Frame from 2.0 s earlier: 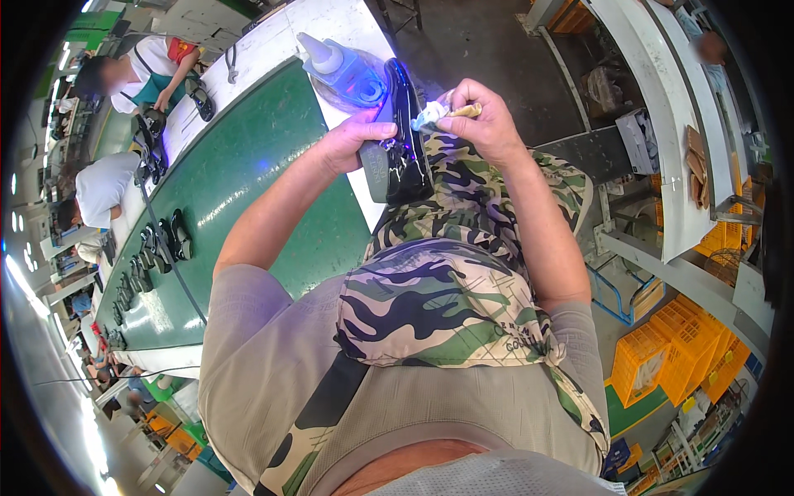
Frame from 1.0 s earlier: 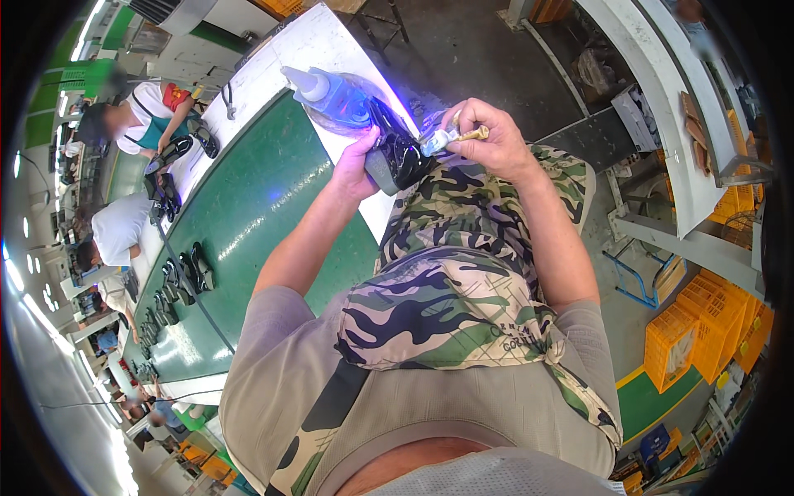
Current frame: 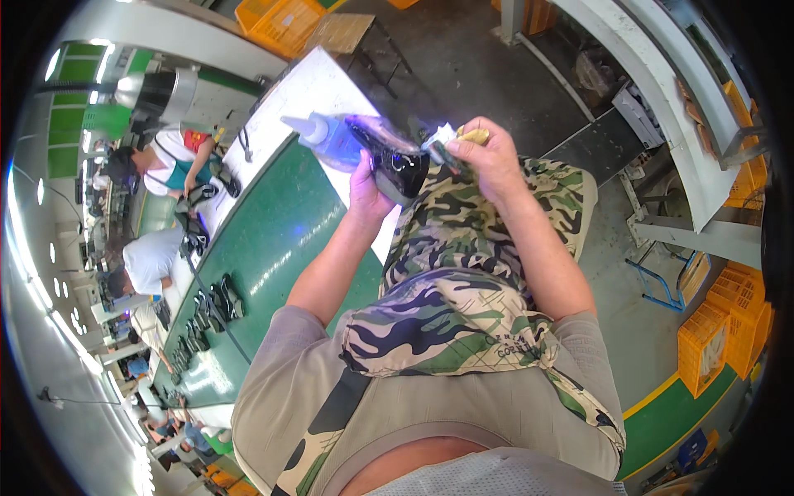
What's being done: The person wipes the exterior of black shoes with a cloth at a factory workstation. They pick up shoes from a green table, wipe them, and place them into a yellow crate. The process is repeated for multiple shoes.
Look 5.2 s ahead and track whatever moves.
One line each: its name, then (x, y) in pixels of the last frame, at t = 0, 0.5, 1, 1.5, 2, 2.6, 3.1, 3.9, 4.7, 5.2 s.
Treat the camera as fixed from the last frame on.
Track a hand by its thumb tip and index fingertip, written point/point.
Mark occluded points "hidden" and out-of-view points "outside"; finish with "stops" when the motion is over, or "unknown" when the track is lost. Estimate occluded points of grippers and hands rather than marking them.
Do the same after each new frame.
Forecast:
glossy black shoe: (391, 159) (410, 50) hidden hidden hidden hidden hidden hidden hidden hidden
small brush wrapped with white cloth: (447, 141) (520, 133) (521, 145) (518, 142) (523, 142) (524, 145) (546, 143) stops
left hand: (361, 149)/(385, 135) (393, 43)/(411, 30) unknown
right hand: (449, 146)/(458, 142) (528, 129)/(529, 133) (523, 143)/(526, 148) (517, 144)/(521, 147) (522, 143)/(524, 147) (528, 143)/(531, 144) (550, 140)/(550, 139) stops

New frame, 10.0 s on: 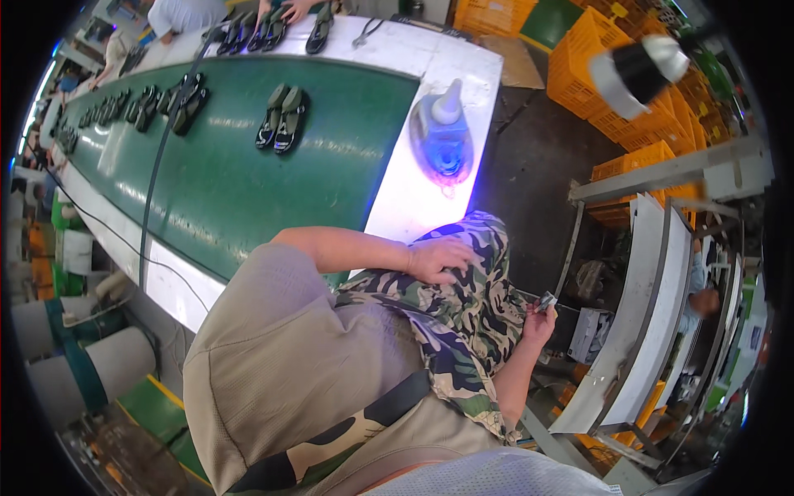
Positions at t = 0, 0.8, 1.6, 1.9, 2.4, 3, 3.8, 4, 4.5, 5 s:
small brush wrapped with white cloth: (546, 303) (548, 251) (458, 164) (453, 164) (466, 174) (480, 166) (490, 172) (495, 181) (524, 192) (536, 195)
glossy black shoe: (290, 119) (298, 118) (312, 158) (312, 170) (310, 172) (414, 150) (495, 218) (499, 216) (504, 214) (503, 237)
left hand: (454, 283)/(467, 270) (308, 111)/(290, 99) (317, 212)/(327, 193) (320, 191)/(302, 170) (308, 185)/(312, 183) (413, 178)/(418, 146) (442, 184)/(464, 165) (445, 184)/(468, 162) (439, 207)/(467, 177) (423, 233)/(452, 206)
right hand: (551, 307)/(549, 304) (554, 254)/(551, 251) (463, 168)/(465, 166) (458, 167)/(459, 165) (475, 172)/(478, 176) (486, 170)/(490, 171) (495, 179)/(502, 174) (501, 188)/(508, 183) (526, 199)/(534, 197) (536, 200)/(546, 206)

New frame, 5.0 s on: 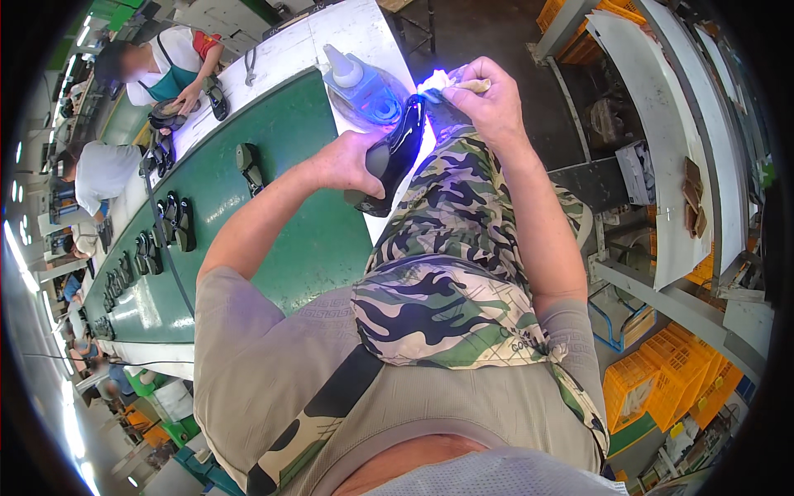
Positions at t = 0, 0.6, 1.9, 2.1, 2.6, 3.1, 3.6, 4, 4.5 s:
small brush wrapped with white cloth: (443, 86) (451, 87) (429, 131) (435, 138) (470, 145) (484, 137) (501, 129) (537, 131) (536, 159)
glossy black shoe: (392, 155) (402, 144) (394, 147) (399, 145) (418, 149) (421, 144) (438, 124) (462, 91) hidden
left hand: (381, 191)/(392, 150) (384, 179)/(387, 144) (391, 149)/(407, 134) (396, 134)/(410, 128) (413, 123)/(428, 126) (406, 119)/(433, 122) (417, 103)/(445, 100) (455, 87)/(462, 71) unknown
right hand: (447, 90)/(461, 87) (454, 90)/(465, 86) (432, 137)/(445, 131) (439, 145)/(452, 137) (473, 153)/(489, 148) (489, 146)/(503, 145) (502, 131)/(511, 134) (543, 138)/(548, 140) (542, 160)/(543, 163)

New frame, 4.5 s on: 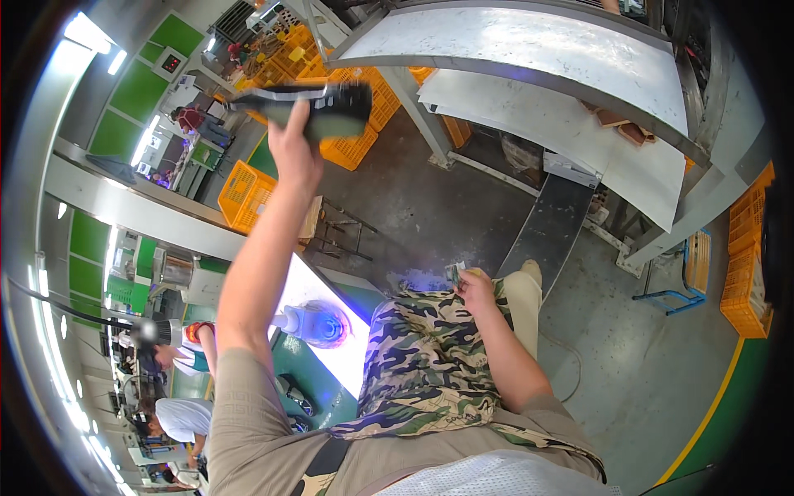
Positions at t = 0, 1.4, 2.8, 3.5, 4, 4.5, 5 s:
small brush wrapped with white cloth: (455, 273) (476, 264) (426, 264) (350, 300) (318, 313) (317, 329) (317, 310)
glossy black shoe: (295, 393) (295, 393) (325, 396) (273, 373) (291, 383) (301, 369) (312, 360)
left hand: (302, 103)/(292, 95) (336, 392)/(324, 390) (345, 388)/(341, 395) (315, 371)/(300, 355) (312, 359)/(298, 349) (322, 351)/(307, 336) (343, 379)/(337, 347)
right hand: (459, 270)/(463, 270) (480, 260)/(477, 262) (427, 257)/(426, 260) (352, 300)/(356, 294) (317, 317)/(323, 306) (317, 331)/(320, 321) (317, 313)/(323, 303)

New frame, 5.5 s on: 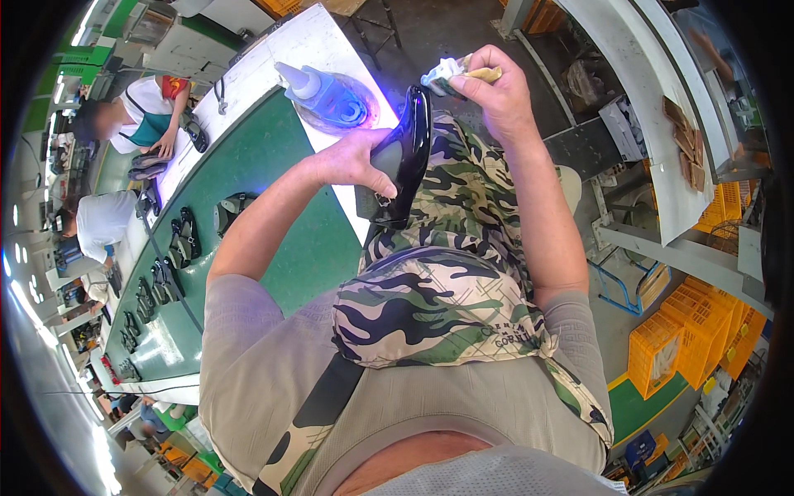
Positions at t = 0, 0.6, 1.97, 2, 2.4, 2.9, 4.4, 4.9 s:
small brush wrapped with white cloth: (450, 74) (438, 108) (494, 121) (500, 120) (536, 121) (512, 130) (541, 126) (531, 122)
glossy black shoe: (399, 156) (397, 150) (407, 106) (409, 101) outside hidden hidden hidden
glossy black shoe: (242, 202) (242, 202) (242, 202) (242, 202) (242, 202) (242, 202) (242, 202) (274, 194)
left hand: (394, 197)/(408, 148) (398, 151)/(416, 138) (391, 103)/(405, 87) (397, 100)/(408, 83) outside unknown
right hand: (452, 80)/(469, 77) (442, 116)/(459, 110) (500, 125)/(507, 124) (505, 125)/(512, 124) (540, 124)/(543, 128) (521, 130)/(524, 132) (548, 124)/(543, 124) (540, 118)/(537, 119)

